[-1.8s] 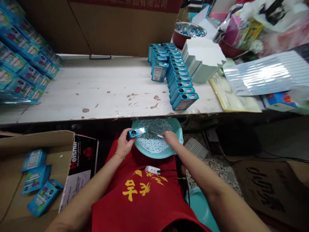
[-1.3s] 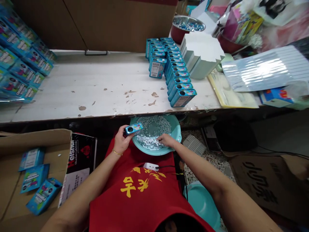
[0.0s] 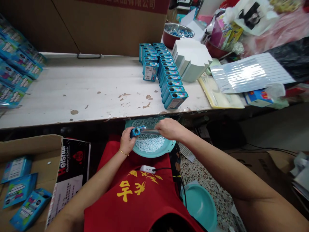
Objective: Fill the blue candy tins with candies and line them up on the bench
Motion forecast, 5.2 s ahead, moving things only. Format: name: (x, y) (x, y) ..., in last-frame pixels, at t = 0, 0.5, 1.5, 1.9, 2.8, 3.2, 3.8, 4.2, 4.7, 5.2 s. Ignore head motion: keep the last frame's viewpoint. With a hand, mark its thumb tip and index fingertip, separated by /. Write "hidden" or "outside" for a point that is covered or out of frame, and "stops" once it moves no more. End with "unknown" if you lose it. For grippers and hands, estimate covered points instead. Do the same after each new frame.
blue candy tin: (138, 131) (136, 131) (135, 133) (136, 117) (152, 76) stops
blue candy tin: (30, 209) (30, 209) (30, 209) hidden hidden (16, 214) (71, 172) (122, 144) (131, 130) (140, 132)
narrow metal scoop: (151, 131) (158, 131) (147, 134) (159, 132) (155, 136) (154, 133) (153, 130) (146, 142) (153, 132) (150, 129)
left hand: (136, 136)/(136, 129) (133, 136)/(131, 129) (132, 138)/(132, 130) (132, 122)/(131, 111) (52, 115)/(35, 108) (41, 213)/(32, 194) (52, 171)/(86, 149) (122, 142)/(120, 138) (132, 136)/(130, 128) (139, 137)/(141, 127)
right hand: (161, 129)/(158, 133) (167, 134)/(162, 134) (160, 131)/(155, 133) (170, 132)/(165, 134) (162, 139)/(157, 138) unknown

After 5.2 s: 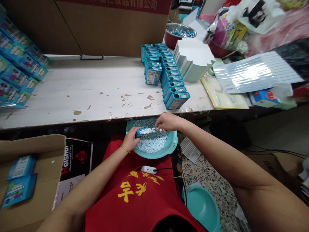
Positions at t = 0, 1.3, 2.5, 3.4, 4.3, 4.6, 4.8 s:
blue candy tin: (141, 133) (133, 130) (133, 131) (137, 132) (134, 133) (131, 131) (131, 131)
narrow metal scoop: (151, 130) (153, 137) (156, 131) (156, 134) (153, 131) (148, 141) (149, 143)
left hand: (140, 137)/(142, 128) (134, 136)/(132, 128) (134, 136)/(132, 128) (136, 137)/(137, 129) (132, 139)/(134, 130) (132, 137)/(131, 129) (132, 137)/(131, 129)
right hand: (159, 127)/(156, 129) (163, 139)/(157, 138) (165, 135)/(160, 133) (165, 136)/(158, 136) (161, 133)/(158, 133) (153, 143)/(149, 144) (157, 143)/(153, 143)

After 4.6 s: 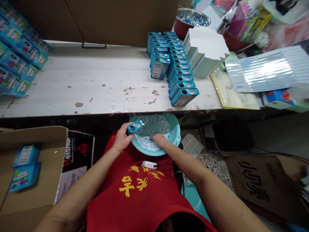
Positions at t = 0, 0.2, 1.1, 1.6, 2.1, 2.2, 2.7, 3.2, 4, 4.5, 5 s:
blue candy tin: (135, 127) (134, 127) (144, 129) (135, 129) (132, 128) (133, 128) (131, 128) (142, 130) (146, 131) (141, 130) (156, 80)
narrow metal scoop: (150, 137) (151, 140) (155, 130) (153, 133) (152, 140) (155, 137) (152, 141) (152, 131) (156, 134) (168, 131) (153, 136)
left hand: (135, 132)/(134, 124) (135, 132)/(134, 124) (141, 135)/(144, 125) (136, 135)/(134, 126) (134, 134)/(131, 125) (135, 134)/(131, 125) (131, 134)/(129, 126) (140, 136)/(143, 126) (143, 136)/(146, 127) (136, 137)/(142, 128) (155, 80)/(155, 70)
right hand: (155, 140)/(151, 140) (160, 140)/(155, 140) (165, 127)/(162, 128) (162, 134)/(158, 135) (161, 140)/(157, 139) (165, 137)/(160, 136) (158, 140)/(154, 140) (164, 130)/(160, 133) (164, 135)/(162, 137) (178, 133)/(174, 134) (163, 138)/(158, 138)

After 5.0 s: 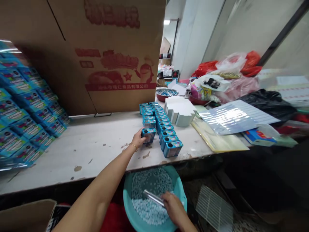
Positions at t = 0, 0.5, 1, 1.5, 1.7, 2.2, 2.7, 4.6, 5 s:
blue candy tin: (149, 135) (152, 130) stops
blue candy tin: outside outside outside outside outside outside outside (124, 194) (128, 193)
narrow metal scoop: (154, 198) (154, 191) (159, 202) (155, 207) (154, 199) (165, 174) (151, 198) (148, 204) (154, 199)
left hand: (148, 137)/(146, 129) (108, 152)/(105, 144) unknown
right hand: (167, 201)/(160, 201) (166, 197)/(159, 193) (165, 205)/(162, 206) (161, 209)/(159, 209) (160, 204)/(160, 205) (170, 186)/(169, 185) (158, 205)/(157, 207) (156, 207)/(152, 207) (165, 201)/(159, 199)

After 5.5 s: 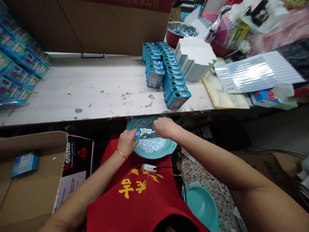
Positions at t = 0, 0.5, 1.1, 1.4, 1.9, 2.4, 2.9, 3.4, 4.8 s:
blue candy tin: (138, 135) (139, 133) (129, 133) (130, 134) (139, 135) (134, 133) (129, 133) (138, 134) (138, 133)
narrow metal scoop: (153, 134) (155, 130) (148, 143) (151, 139) (150, 132) (158, 130) (150, 144) (153, 130) hidden
left hand: (139, 139)/(138, 131) (139, 138)/(138, 130) (131, 136)/(128, 130) (132, 137)/(130, 130) (139, 140)/(138, 131) (133, 138)/(132, 129) (131, 137)/(127, 129) (138, 138)/(137, 130) (138, 138)/(137, 128)

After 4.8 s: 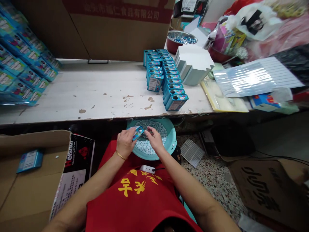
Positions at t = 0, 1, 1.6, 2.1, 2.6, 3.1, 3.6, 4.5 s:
blue candy tin: (138, 133) (146, 106) (154, 89) stops
blue candy tin: (30, 161) (30, 161) (30, 161) (14, 156) (98, 163) (106, 174) (125, 136) (126, 135)
left hand: (137, 138)/(137, 129) (131, 124)/(123, 110) (32, 168)/(8, 170) (20, 161)/(1, 153) (92, 162)/(100, 151) (104, 178)/(109, 167) (123, 138)/(123, 135) (124, 138)/(121, 131)
right hand: (145, 131)/(146, 127) (144, 107)/(146, 97) (145, 119)/(137, 112) (149, 144)/(147, 140) (157, 139)/(156, 139) (155, 146)/(155, 144) unknown

